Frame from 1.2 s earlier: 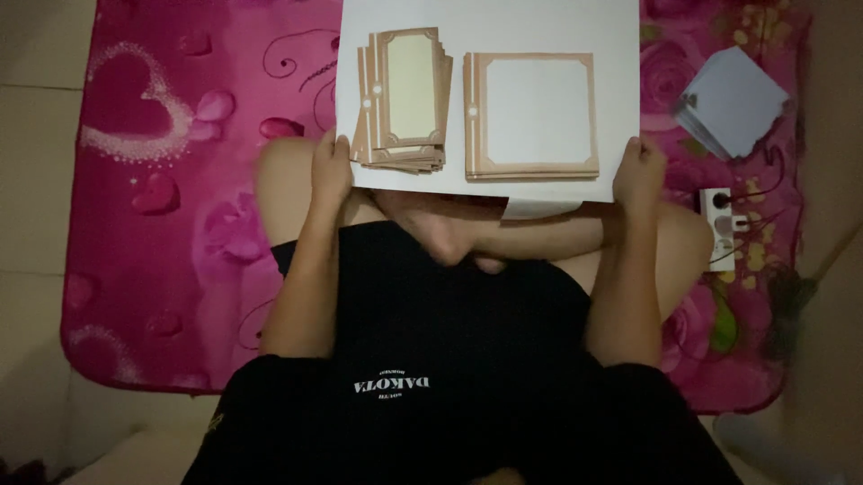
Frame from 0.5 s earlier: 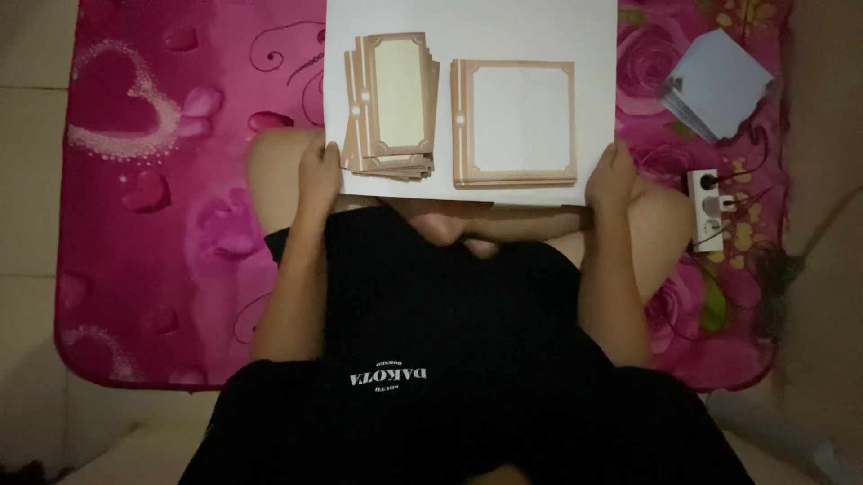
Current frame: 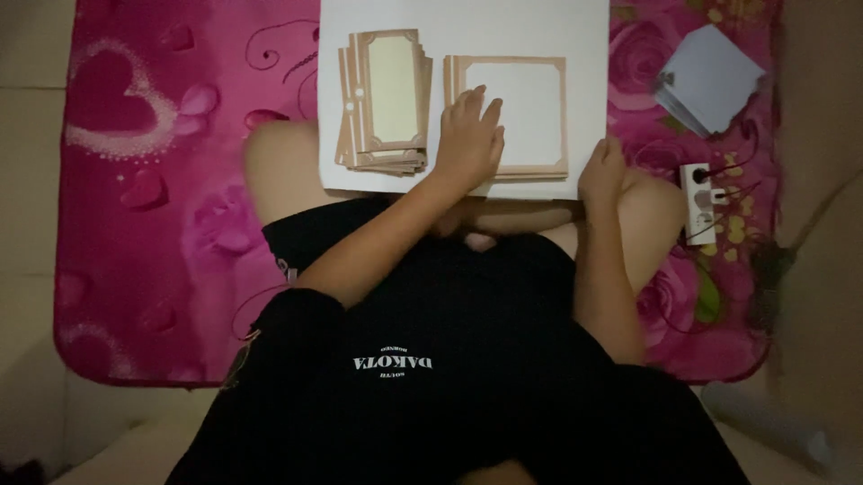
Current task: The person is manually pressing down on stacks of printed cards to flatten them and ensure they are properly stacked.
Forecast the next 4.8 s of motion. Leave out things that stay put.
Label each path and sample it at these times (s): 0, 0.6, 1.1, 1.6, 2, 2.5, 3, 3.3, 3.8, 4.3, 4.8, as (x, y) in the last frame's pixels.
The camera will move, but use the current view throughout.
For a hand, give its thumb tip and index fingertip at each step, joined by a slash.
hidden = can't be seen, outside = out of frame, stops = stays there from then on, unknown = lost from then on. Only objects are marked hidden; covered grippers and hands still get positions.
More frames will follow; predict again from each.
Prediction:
brown-bordered printed card: (508, 115) (509, 117) (512, 118) (514, 125) (516, 125) (513, 127) (487, 128) (489, 131) (489, 128) (487, 133) (488, 136)
left hand: (499, 133)/(498, 101) (508, 141)/(503, 100) (510, 148)/(505, 110) (507, 153)/(503, 124) (515, 148)/(520, 119) (512, 142)/(516, 113) (497, 127)/(498, 91) (503, 111)/(499, 74) (505, 116)/(502, 78) (506, 122)/(511, 91) (509, 125)/(514, 92)
right hand: (603, 142)/(597, 137) (603, 143)/(594, 143) (591, 136)/(598, 118) (540, 147)/(571, 132) (544, 146)/(575, 125) (542, 144)/(534, 120) (510, 162)/(512, 123) (513, 205)/(527, 140) (516, 166)/(520, 133) (518, 157)/(516, 121) (518, 136)/(523, 104)

